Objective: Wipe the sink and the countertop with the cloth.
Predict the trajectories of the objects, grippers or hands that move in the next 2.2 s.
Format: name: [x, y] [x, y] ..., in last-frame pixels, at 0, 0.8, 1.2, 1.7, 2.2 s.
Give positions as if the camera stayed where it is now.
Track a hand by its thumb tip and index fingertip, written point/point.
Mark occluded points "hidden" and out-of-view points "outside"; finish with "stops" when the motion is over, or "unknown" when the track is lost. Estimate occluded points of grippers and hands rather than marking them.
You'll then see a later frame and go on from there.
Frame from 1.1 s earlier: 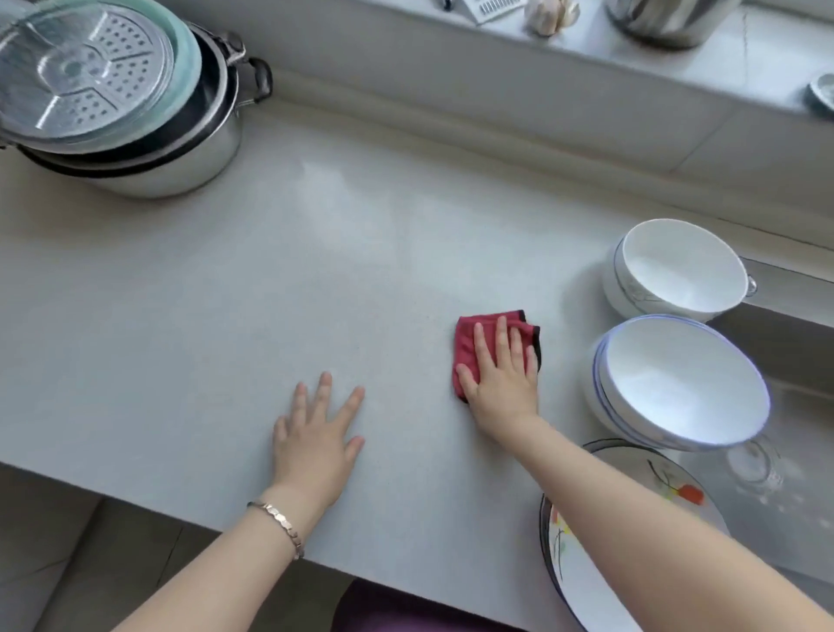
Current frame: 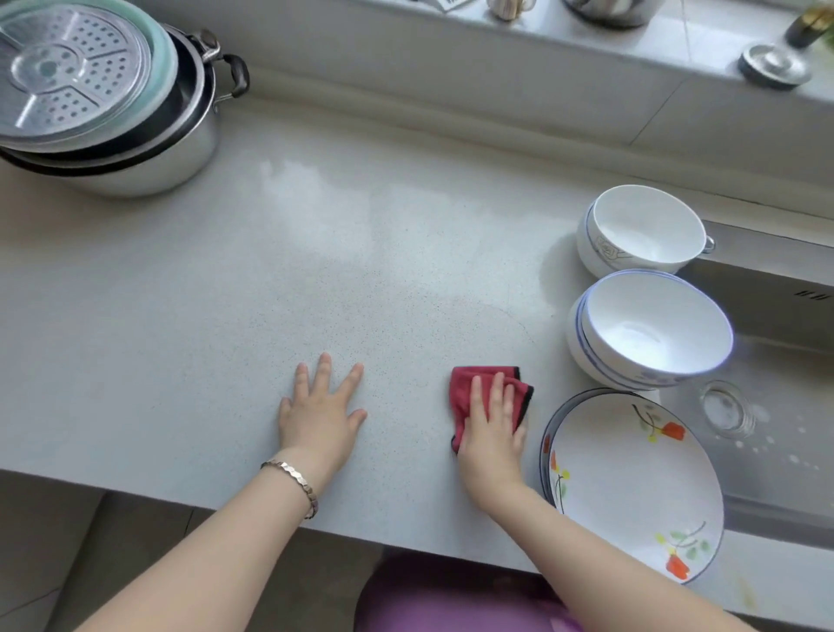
red cloth with black trim: [487, 399] [512, 250] outside outside outside
left hand: [363, 401]/[358, 355] [473, 229]/[488, 262] outside outside outside
right hand: [462, 423]/[480, 370] [515, 260]/[498, 216] outside outside outside

